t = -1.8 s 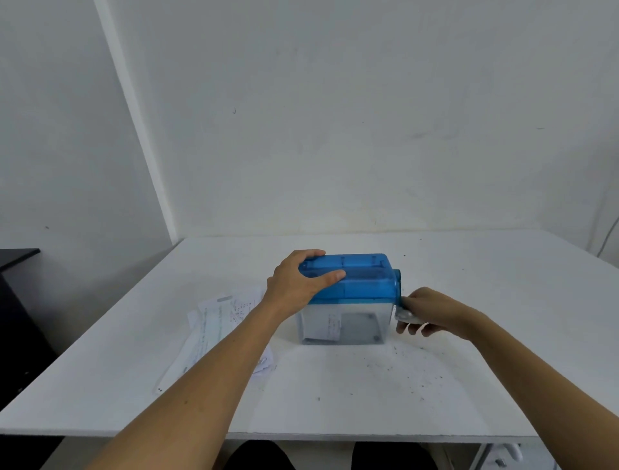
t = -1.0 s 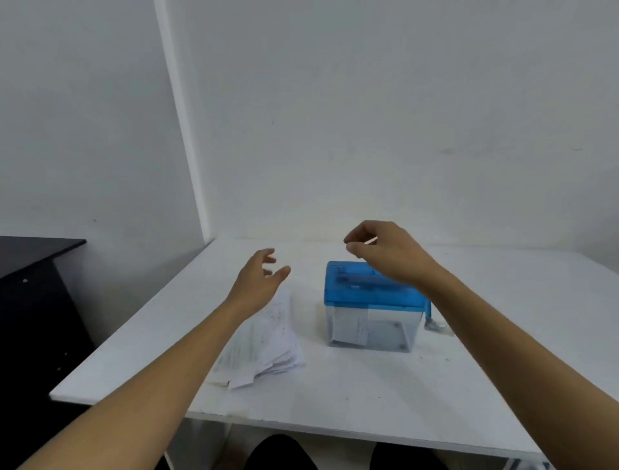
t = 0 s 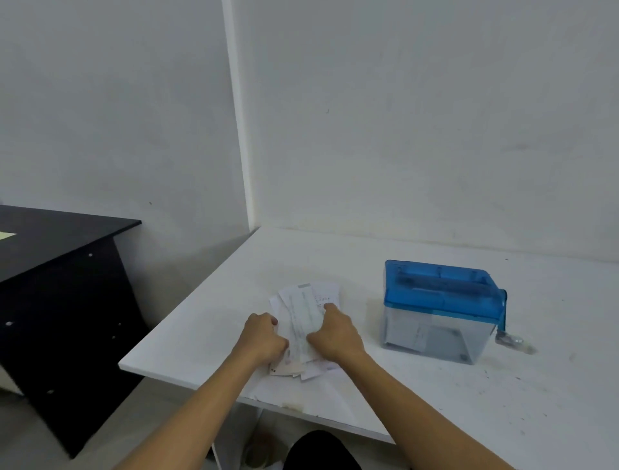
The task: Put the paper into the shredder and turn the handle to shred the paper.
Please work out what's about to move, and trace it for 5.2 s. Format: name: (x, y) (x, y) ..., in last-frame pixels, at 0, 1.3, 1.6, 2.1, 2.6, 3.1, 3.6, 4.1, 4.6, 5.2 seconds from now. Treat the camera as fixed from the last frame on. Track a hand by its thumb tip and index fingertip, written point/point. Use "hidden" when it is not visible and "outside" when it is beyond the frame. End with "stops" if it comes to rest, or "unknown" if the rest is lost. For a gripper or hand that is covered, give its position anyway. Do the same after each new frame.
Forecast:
shredder crank handle: (506, 336) (506, 336) (506, 336) (506, 336) (506, 336) (506, 336) (506, 336) (506, 336) (504, 328) (510, 313)
paper strip with blue writing: (305, 320) (335, 293) (342, 255) (415, 222) (435, 255) (438, 257) (438, 259) (441, 256) (434, 263) (433, 265)
left hand: (287, 342)/(273, 320) (312, 255)/(327, 271) (328, 236)/(333, 236) (403, 225)/(398, 226) (408, 257)/(406, 247) (404, 268)/(407, 256) (405, 266)/(404, 252) (425, 259)/(416, 249) (419, 259)/(413, 248) (417, 260)/(413, 252)
right hand: (312, 335)/(319, 317) (331, 294)/(323, 269) (334, 263)/(335, 256) (415, 221)/(404, 236) (435, 250)/(435, 253) (435, 259)/(437, 258) (433, 264)/(439, 254) (433, 263)/(438, 254) (506, 328)/(494, 315) (515, 320)/(519, 341)

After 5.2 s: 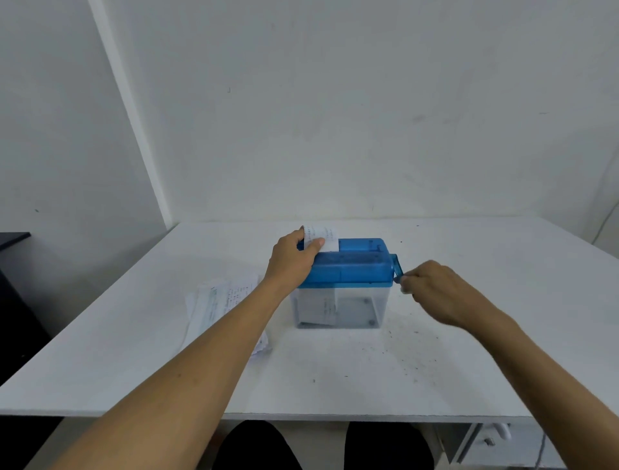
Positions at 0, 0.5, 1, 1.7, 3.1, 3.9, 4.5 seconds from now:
shredder crank handle: (399, 274) (404, 249) (392, 238) (397, 293) (398, 285) (410, 247) (399, 264)
paper strip with blue writing: (322, 239) (321, 239) (321, 241) (321, 239) (322, 224) (321, 228) (322, 237)
left hand: (319, 236)/(318, 229) (317, 242)/(318, 233) (319, 243)/(322, 237) (345, 251)/(322, 232) stops
right hand: (405, 280)/(408, 299) (400, 237)/(407, 259) (380, 195)/(386, 215) (401, 270)/(393, 290) (395, 277)/(391, 290) (403, 240)/(411, 241) (388, 244)/(390, 259)

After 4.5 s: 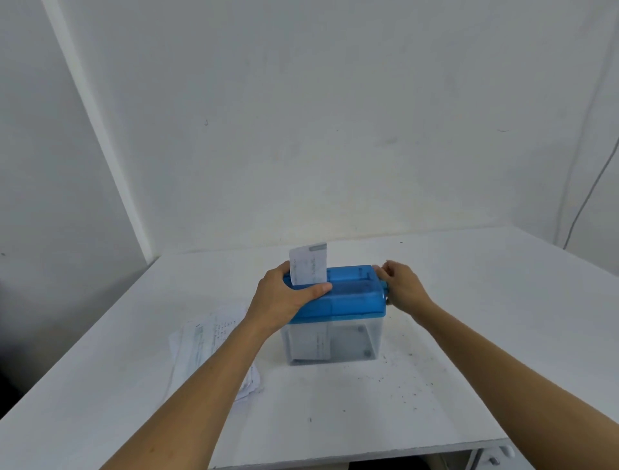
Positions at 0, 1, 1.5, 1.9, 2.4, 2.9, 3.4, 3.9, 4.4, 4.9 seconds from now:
shredder crank handle: (387, 288) (389, 266) (387, 292) (396, 311) (381, 272) (392, 303) stops
paper strip with blue writing: (309, 265) (311, 273) (312, 277) hidden hidden hidden hidden hidden hidden hidden
white paper slip: hidden hidden hidden hidden hidden hidden (194, 370) (199, 355) (222, 346) (223, 343)
left hand: (330, 281)/(306, 258) (330, 282)/(312, 268) (328, 281)/(312, 268) (329, 281)/(312, 268) (330, 283)/(313, 270) (299, 255)/(297, 250) (177, 337)/(172, 341) (186, 376)/(185, 366) (191, 339)/(194, 362) (192, 346)/(170, 358)
right hand: (374, 266)/(378, 281) (388, 244)/(390, 263) (380, 281)/(380, 294) (397, 303)/(410, 331) (376, 250)/(376, 263) (361, 241)/(359, 241) (209, 290)/(210, 289) (185, 384)/(222, 350) (212, 333)/(224, 330) (229, 322)/(234, 329)

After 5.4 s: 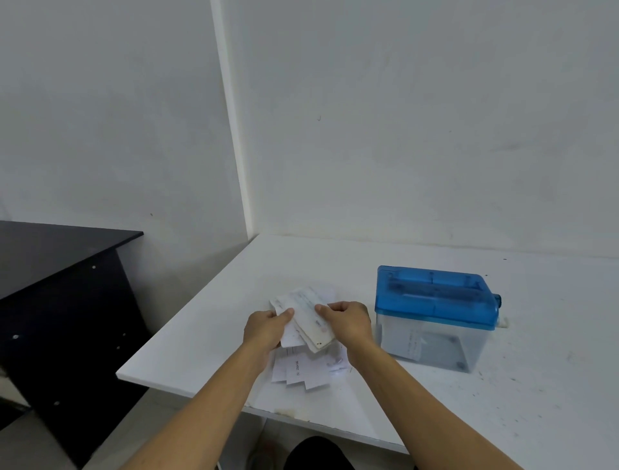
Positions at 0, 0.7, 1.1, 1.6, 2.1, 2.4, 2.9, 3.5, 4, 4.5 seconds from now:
white paper slip: (309, 319) (308, 319) (312, 302) (319, 283) (325, 254) (388, 248) (454, 247) (429, 259) (414, 263) (409, 266)
left hand: (292, 310)/(292, 319) (285, 297)/(294, 317) (286, 312)/(291, 323) (281, 335)/(282, 329) (318, 246)/(328, 242) (380, 238)/(387, 231) (443, 266)/(440, 255) (417, 269)/(417, 259) (411, 270)/(409, 265) (405, 269)/(400, 261)
right hand: (319, 302)/(324, 308) (320, 299)/(312, 310) (327, 300)/(321, 304) (332, 284)/(326, 285) (335, 258)/(331, 243) (398, 241)/(395, 226) (461, 256)/(461, 254) (441, 264)/(441, 261) (428, 268)/(429, 274) (506, 302)/(479, 298)

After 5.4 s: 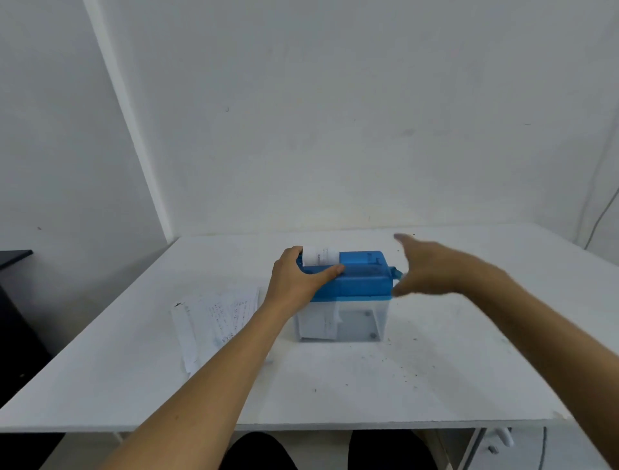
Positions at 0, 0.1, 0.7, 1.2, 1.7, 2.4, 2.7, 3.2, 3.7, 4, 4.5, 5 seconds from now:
shredder crank handle: (398, 274) (395, 270) (395, 269) (402, 297) (392, 247) (401, 303) (404, 282) (394, 270) (398, 290) (399, 253) (396, 281) (400, 274)
right hand: (390, 294)/(392, 248) (383, 267)/(391, 231) (375, 233)/(389, 264) (398, 307)/(410, 317) (387, 230)/(390, 230) (398, 291)/(402, 320) (398, 289)/(408, 287) (384, 255)/(387, 266) (398, 290)/(411, 319) (391, 245)/(401, 242) (390, 280)/(385, 287) (400, 277)/(410, 296)

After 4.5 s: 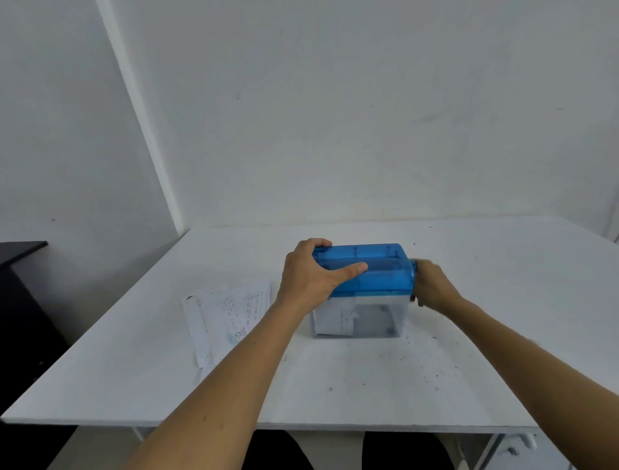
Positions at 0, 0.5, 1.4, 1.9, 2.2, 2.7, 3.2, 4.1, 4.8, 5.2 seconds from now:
handwritten paper strip: (247, 308) (247, 308) (247, 308) (247, 308) (247, 308) (238, 312) (243, 308) (230, 284) (240, 253) (262, 231)
left hand: (362, 263)/(332, 243) (366, 263)/(333, 242) (359, 260)/(332, 242) (247, 288)/(240, 287) (203, 332)/(205, 318) (214, 334)/(210, 320) (216, 317)/(214, 321) (210, 269)/(242, 282) (235, 238)/(236, 218) (258, 215)/(264, 216)
right hand: (408, 275)/(403, 282) (423, 272)/(433, 293) (407, 249)/(404, 257) (311, 225)/(306, 227) (249, 290)/(250, 294) (231, 328)/(247, 315) (252, 309)/(254, 307) (242, 285)/(250, 259) (252, 294)/(257, 253) (272, 275)/(280, 244)

